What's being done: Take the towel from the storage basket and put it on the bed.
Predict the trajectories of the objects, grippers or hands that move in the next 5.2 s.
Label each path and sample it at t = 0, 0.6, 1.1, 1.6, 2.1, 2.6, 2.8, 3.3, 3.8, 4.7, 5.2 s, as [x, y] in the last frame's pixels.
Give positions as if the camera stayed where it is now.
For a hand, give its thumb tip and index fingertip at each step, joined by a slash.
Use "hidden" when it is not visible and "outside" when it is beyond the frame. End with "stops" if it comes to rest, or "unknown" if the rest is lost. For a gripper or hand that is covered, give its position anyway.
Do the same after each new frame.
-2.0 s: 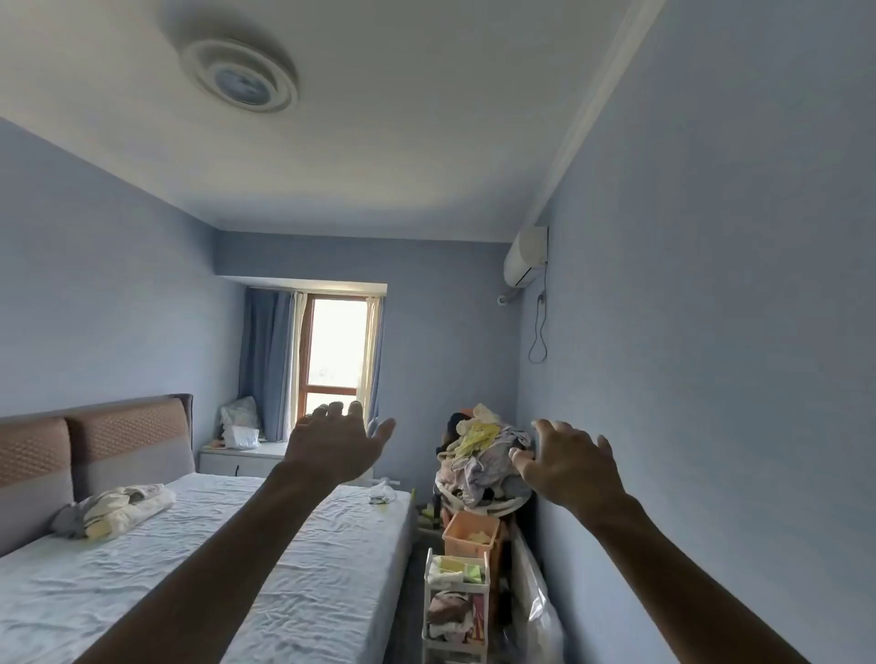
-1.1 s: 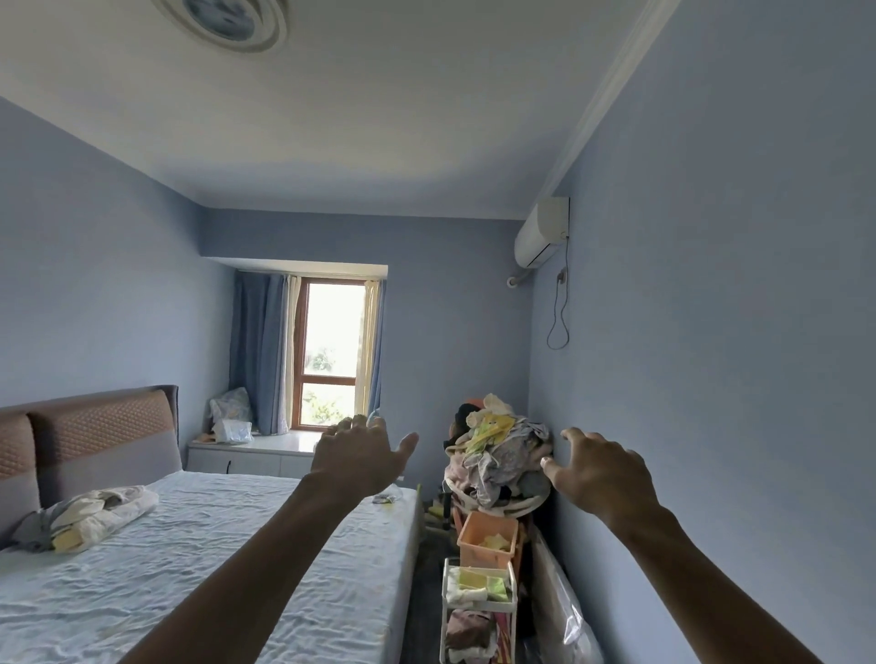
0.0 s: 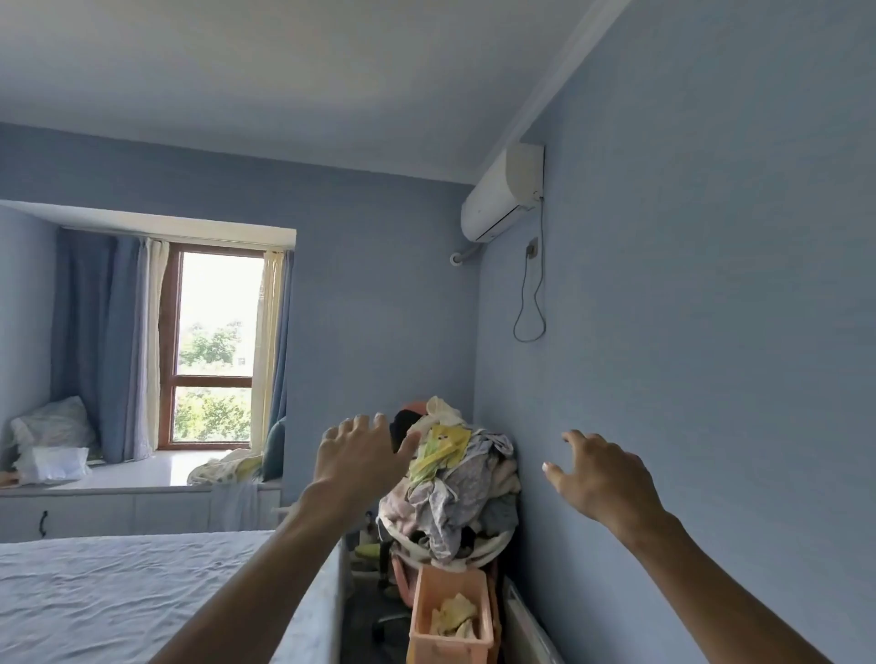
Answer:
yellow and green towel: outside outside outside outside outside outside outside [435, 554] [405, 400] [265, 468] outside
left hand: [417, 433]/[381, 419] [445, 404]/[422, 399] [438, 480]/[434, 476] [422, 606]/[421, 601] outside outside outside [417, 550]/[416, 539] [386, 397]/[383, 387] [246, 481]/[225, 465] unknown
right hand: [542, 455]/[562, 431] [511, 427]/[521, 408] [494, 484]/[494, 472] [471, 594]/[469, 585] outside outside outside [450, 545]/[446, 540] [424, 397]/[416, 391] [290, 452]/[265, 443] outside

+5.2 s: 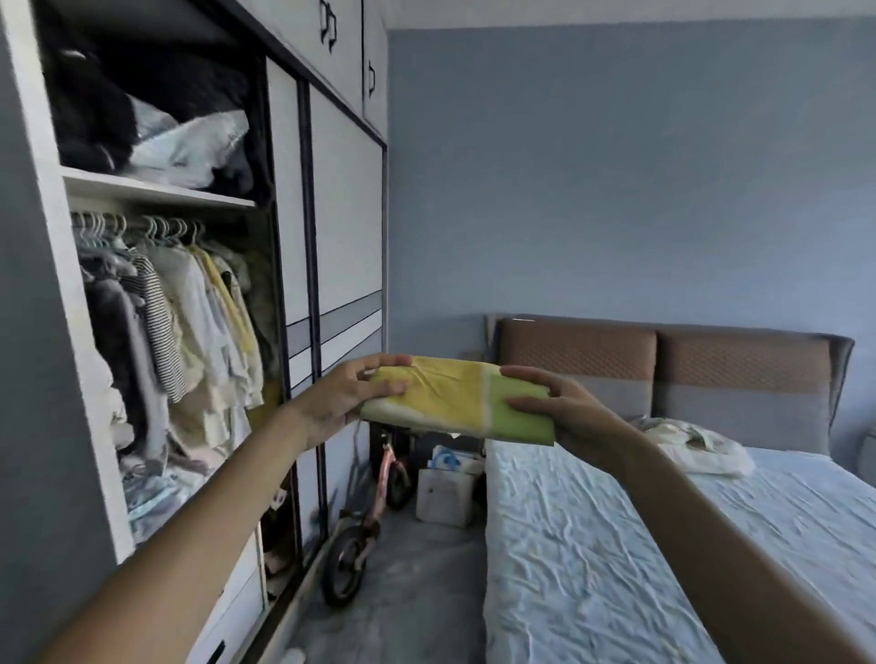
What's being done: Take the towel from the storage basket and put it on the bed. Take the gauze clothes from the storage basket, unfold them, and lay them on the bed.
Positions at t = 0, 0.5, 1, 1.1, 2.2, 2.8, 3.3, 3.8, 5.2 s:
yellow and green towel: [458, 400] [413, 352] [442, 312] [448, 314] [510, 294] [554, 331] [557, 426] [547, 469] hidden
left hand: [407, 389]/[415, 365] [374, 347]/[381, 334] [418, 305]/[421, 297] [425, 306]/[428, 299] [501, 292]/[503, 287] [552, 333]/[557, 329] [550, 422]/[559, 422] [537, 462]/[551, 463] [597, 311]/[602, 313]
right hand: [509, 407]/[496, 378] [441, 348]/[438, 334] [462, 309]/[461, 301] [466, 311]/[464, 303] [521, 295]/[522, 291] [564, 341]/[568, 338] [560, 434]/[566, 434] [547, 476]/[554, 477] [605, 318]/[620, 317]

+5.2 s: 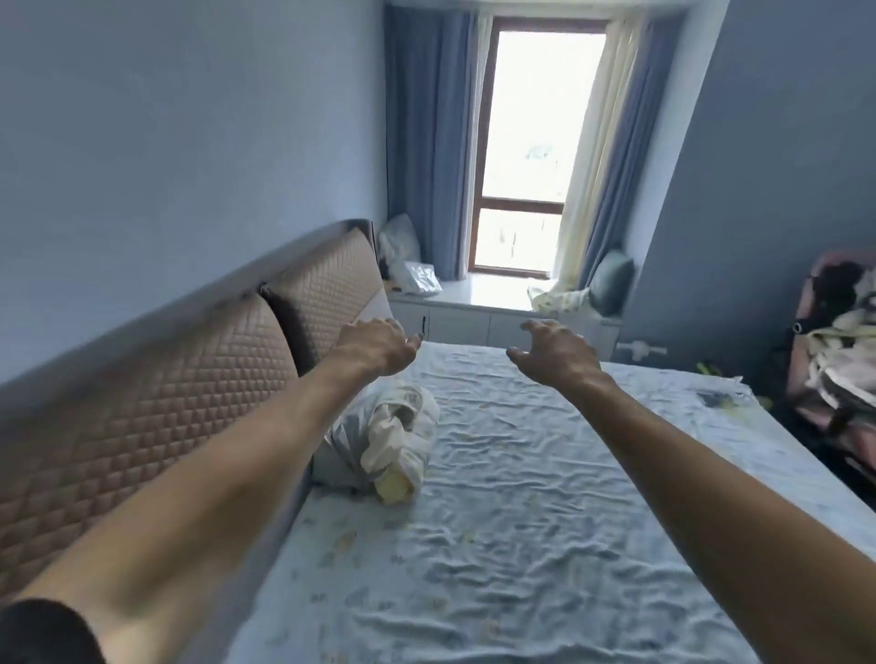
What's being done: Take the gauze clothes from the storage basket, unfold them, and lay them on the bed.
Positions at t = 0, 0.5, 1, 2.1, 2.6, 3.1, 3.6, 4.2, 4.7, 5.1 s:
left hand: [419, 330]/[391, 323] [563, 146]/[510, 143] [787, 180]/[720, 188] unknown
right hand: [505, 345]/[521, 322] [765, 154]/[794, 143] outside unknown

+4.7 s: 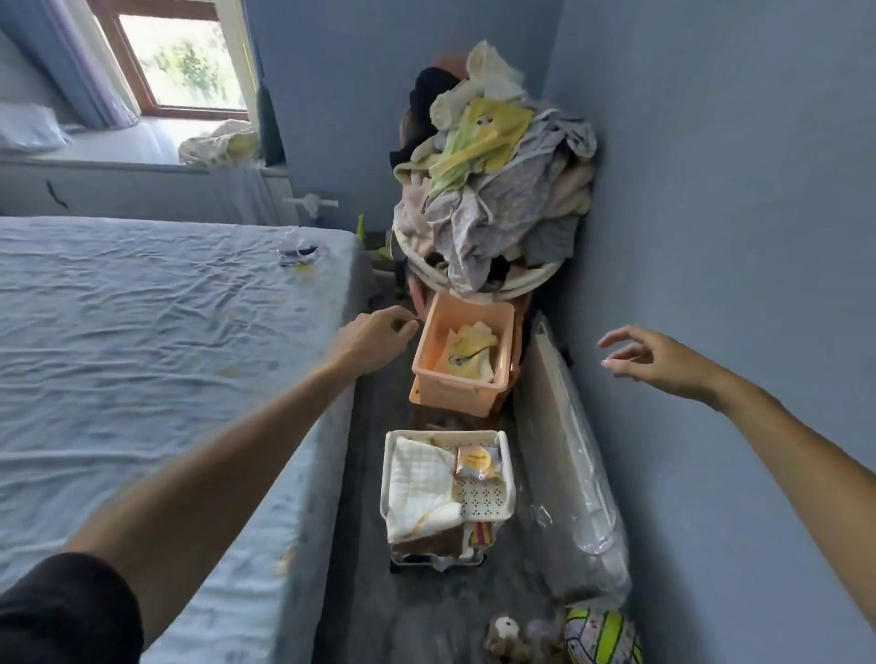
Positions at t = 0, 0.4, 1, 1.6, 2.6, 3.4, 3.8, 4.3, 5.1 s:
white gauze garment with yellow trim: [420, 490] [420, 490] [421, 488] [427, 494] [386, 270] hidden hidden hidden hidden
left hand: [415, 320]/[417, 325] [413, 450]/[410, 439] [426, 493]/[406, 456] [429, 485]/[405, 455] [344, 244]/[328, 200] unknown
right hand: [602, 368]/[597, 355] [471, 464]/[472, 448] [438, 496]/[440, 477] [438, 495]/[439, 472] [415, 245]/[392, 209] unknown

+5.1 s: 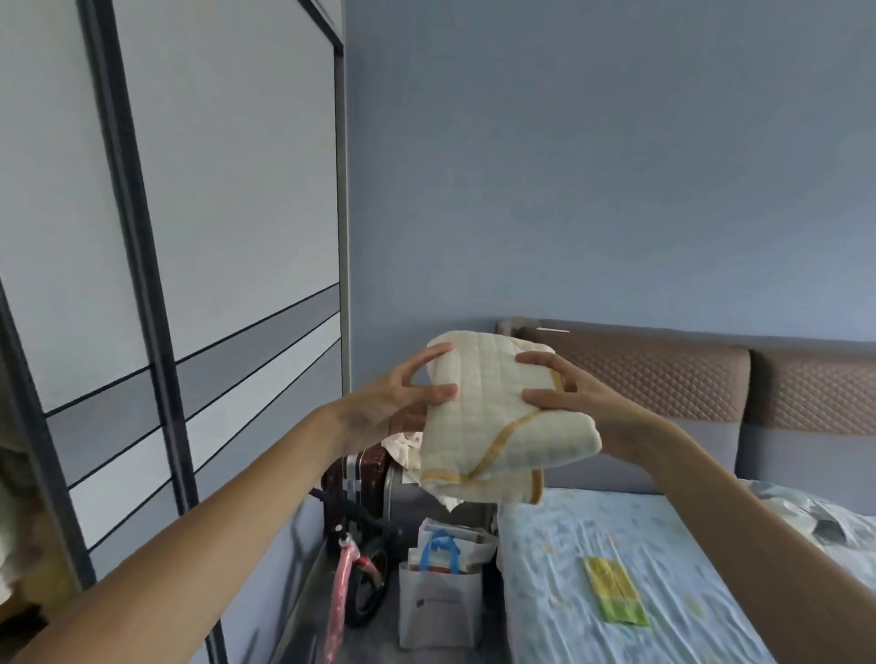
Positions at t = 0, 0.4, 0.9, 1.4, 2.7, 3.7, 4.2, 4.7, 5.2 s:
white gauze garment with yellow trim: [495, 416] [477, 341] [517, 317] [551, 312] [786, 465] [816, 661] stops
left hand: [458, 395]/[458, 352] [455, 321]/[459, 302] [500, 307]/[499, 292] [542, 302]/[545, 289] [769, 454]/[792, 443] [796, 645]/[809, 643] stops
right hand: [523, 394]/[511, 361] [493, 328]/[491, 312] [528, 307]/[525, 295] [562, 307]/[567, 299] [793, 467]/[831, 473] outside outside stops

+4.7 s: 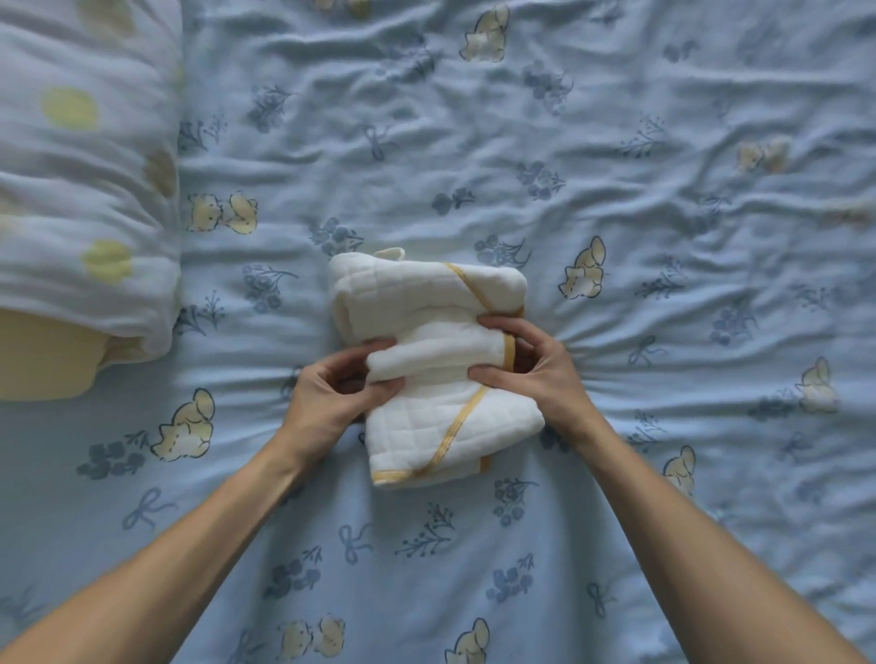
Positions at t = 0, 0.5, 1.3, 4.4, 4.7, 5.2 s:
white gauze garment with yellow trim: [435, 367] [437, 362] [448, 370] [502, 223] [559, 237] [562, 238]
left hand: [395, 387]/[395, 349] [398, 386]/[396, 346] [405, 393]/[400, 345] [362, 242]/[373, 229] [414, 271]/[377, 183] [438, 286]/[413, 203]
right hand: [470, 376]/[478, 323] [472, 373]/[478, 322] [483, 383]/[484, 327] [612, 254]/[629, 172] [654, 295]/[660, 223] [640, 292]/[651, 226]

